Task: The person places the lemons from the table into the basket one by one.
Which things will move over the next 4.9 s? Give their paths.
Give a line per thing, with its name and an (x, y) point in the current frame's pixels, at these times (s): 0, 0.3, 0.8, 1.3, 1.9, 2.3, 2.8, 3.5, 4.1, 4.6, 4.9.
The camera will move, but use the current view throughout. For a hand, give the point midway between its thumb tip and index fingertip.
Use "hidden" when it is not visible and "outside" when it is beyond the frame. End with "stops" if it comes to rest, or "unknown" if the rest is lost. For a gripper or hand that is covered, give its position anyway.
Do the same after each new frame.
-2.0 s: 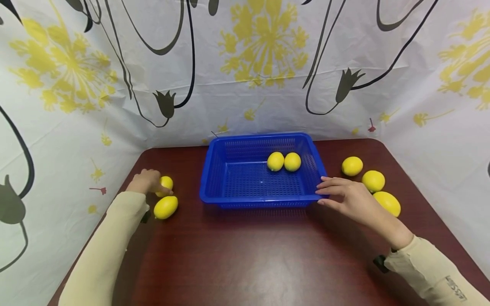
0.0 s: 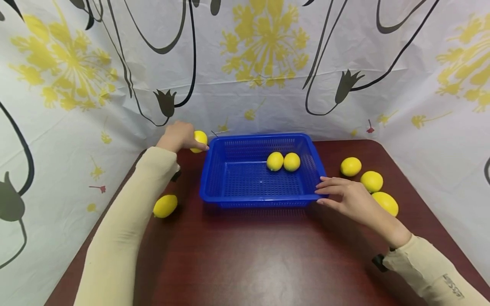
yellow lemon: (198, 141) (210, 140) (225, 140) (239, 143) (250, 151) (255, 156) (259, 159) stops
left hand: (202, 146) (213, 144) (230, 144) (244, 148) (255, 155) (261, 158) (265, 161) stops

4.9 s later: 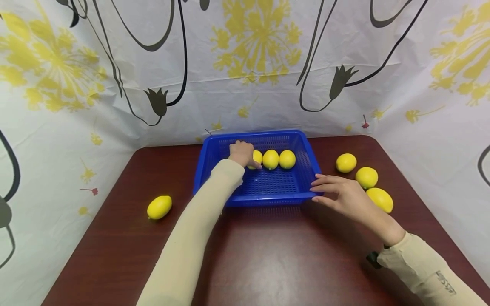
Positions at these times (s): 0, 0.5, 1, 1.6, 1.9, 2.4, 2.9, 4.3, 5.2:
left hand: (260, 159) (256, 152) (253, 149) (234, 138) (217, 140) (197, 145) (180, 153) (171, 204) (165, 208)

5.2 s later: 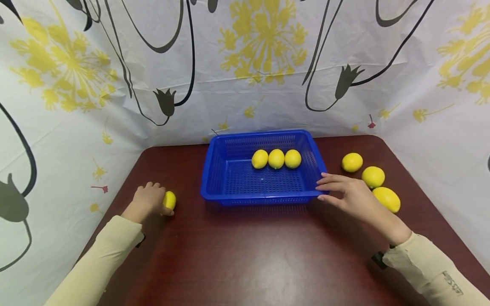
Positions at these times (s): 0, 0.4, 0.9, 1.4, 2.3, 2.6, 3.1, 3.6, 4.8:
yellow lemon: (168, 201) (169, 201) (170, 199) (171, 188) (186, 157) (194, 149) (209, 138) (221, 135) (240, 143)
left hand: (172, 206) (173, 207) (173, 205) (174, 196) (189, 163) (198, 155) (215, 143) (228, 141) (245, 151)

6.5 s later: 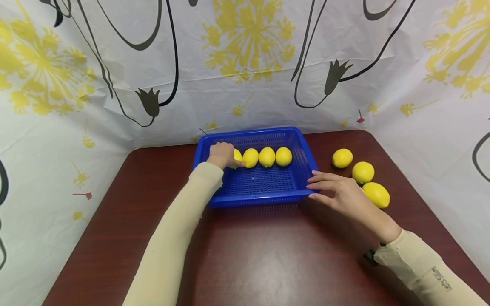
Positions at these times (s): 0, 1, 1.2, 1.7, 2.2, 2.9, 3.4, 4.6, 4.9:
left hand: (241, 160) (241, 160) (239, 158) (237, 152) (234, 147) (218, 161) (209, 186) (204, 202) (204, 202)

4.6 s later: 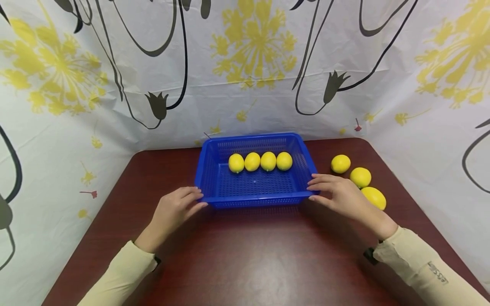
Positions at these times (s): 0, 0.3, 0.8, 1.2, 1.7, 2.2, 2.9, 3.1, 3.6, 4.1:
right hand: (314, 194) (314, 193) (323, 180) (334, 162) (343, 157) (345, 158) (344, 161) (344, 162) (341, 169) (338, 170)

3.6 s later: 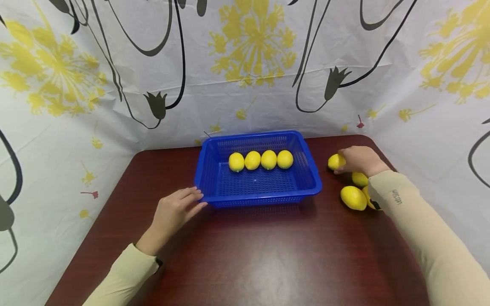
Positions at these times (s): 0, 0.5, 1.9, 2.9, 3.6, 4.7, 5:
yellow lemon: (337, 162) (334, 164) (335, 155) (324, 132) (292, 132) (248, 149) (241, 155)
right hand: (343, 167) (340, 168) (343, 159) (332, 135) (299, 133) (254, 152) (246, 157)

